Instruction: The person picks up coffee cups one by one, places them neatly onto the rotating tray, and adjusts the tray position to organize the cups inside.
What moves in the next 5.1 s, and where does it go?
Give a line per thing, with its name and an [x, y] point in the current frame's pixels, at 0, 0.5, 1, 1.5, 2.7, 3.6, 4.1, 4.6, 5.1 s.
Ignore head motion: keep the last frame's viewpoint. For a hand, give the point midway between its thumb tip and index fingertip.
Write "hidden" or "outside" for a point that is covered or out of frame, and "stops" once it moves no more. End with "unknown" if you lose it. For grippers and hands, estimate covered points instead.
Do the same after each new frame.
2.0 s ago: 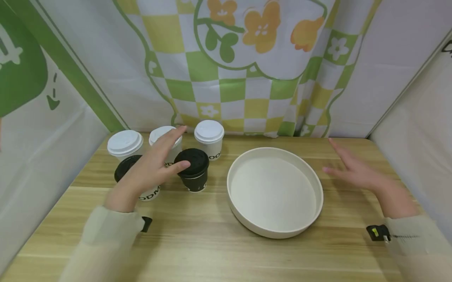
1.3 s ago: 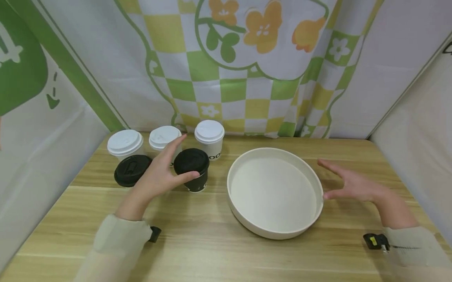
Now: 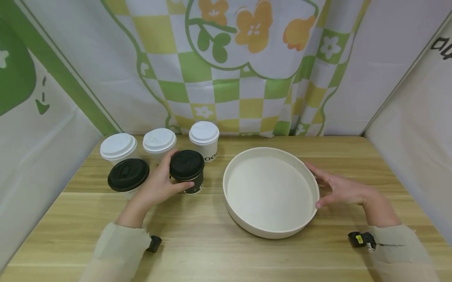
black coffee cup with black lid: [188, 171] [188, 171] [189, 171] [187, 167] [199, 152] [236, 161] [252, 178] [262, 194] [266, 201]
left hand: [181, 164] [182, 164] [182, 165] [181, 162] [192, 148] [230, 158] [244, 173] [254, 188] [259, 195]

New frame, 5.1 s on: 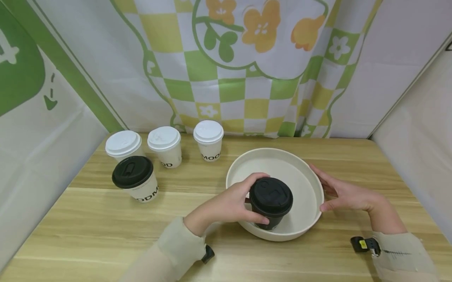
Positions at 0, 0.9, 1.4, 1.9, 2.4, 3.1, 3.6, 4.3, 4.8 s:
left hand: [263, 197] [264, 199] [257, 195] [243, 186] [223, 177] [176, 158] [144, 156] [126, 165] [125, 170]

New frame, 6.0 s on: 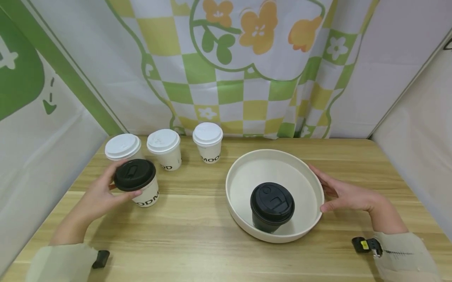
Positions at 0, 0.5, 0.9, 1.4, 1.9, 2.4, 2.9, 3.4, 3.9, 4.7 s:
white coffee cup with black lid: [138, 183] [139, 183] [144, 183] [157, 184] [171, 188] [186, 190] [198, 190] stops
left hand: [133, 174] [134, 174] [137, 174] [151, 176] [164, 179] [179, 181] [191, 182] stops

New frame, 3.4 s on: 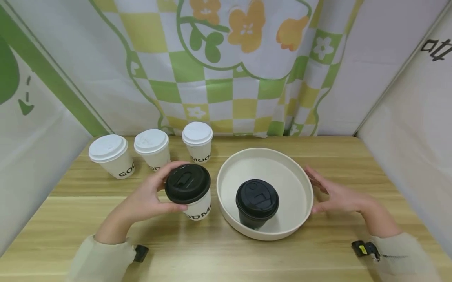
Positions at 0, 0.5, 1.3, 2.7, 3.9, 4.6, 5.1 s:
right hand: [299, 185] [294, 177] [296, 183] [291, 174] [296, 173] [293, 177] [295, 182]

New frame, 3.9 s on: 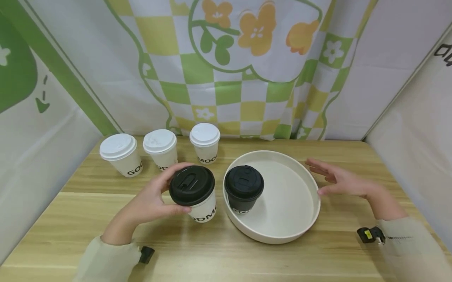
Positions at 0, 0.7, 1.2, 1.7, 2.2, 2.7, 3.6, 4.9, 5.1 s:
white coffee cup with black lid: [195, 193] [197, 193] [199, 193] [205, 197] [226, 204] [253, 209] [273, 207] [269, 211] [268, 211]
left hand: [187, 185] [189, 185] [192, 186] [200, 191] [218, 198] [245, 204] [265, 203] [264, 208] [263, 207]
right hand: [303, 176] [300, 180] [302, 185] stops

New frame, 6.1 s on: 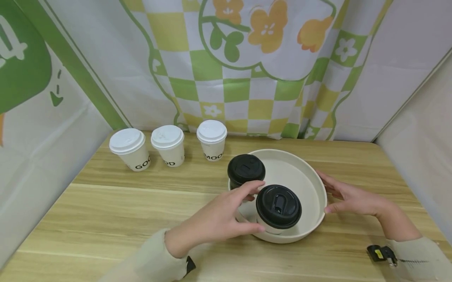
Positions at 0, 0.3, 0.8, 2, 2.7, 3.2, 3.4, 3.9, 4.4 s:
left hand: [258, 203] [253, 202] [243, 198] [205, 158] [211, 131] [210, 125] [208, 125] [207, 130] [206, 132]

